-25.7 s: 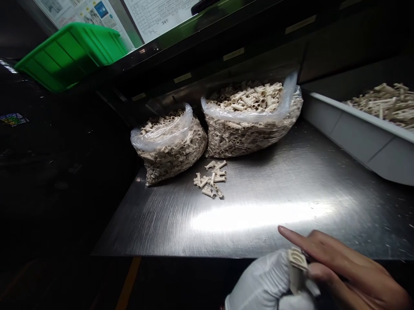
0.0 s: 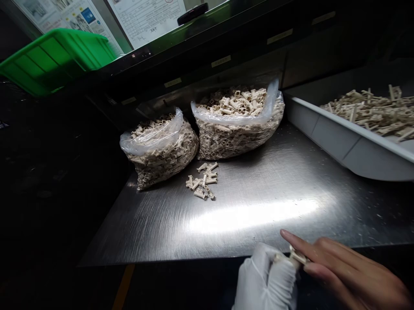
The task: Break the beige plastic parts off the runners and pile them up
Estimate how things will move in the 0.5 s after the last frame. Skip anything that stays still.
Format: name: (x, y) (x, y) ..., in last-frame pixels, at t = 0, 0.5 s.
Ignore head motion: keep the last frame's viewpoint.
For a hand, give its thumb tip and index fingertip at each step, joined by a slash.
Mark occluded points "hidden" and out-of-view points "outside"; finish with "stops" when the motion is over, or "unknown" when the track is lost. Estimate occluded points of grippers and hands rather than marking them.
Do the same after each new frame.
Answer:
beige plastic tube part: (295, 257) (286, 276)
left hand: (286, 249)/(293, 281) (281, 245)/(292, 298)
right hand: (308, 266)/(288, 229) (303, 266)/(280, 232)

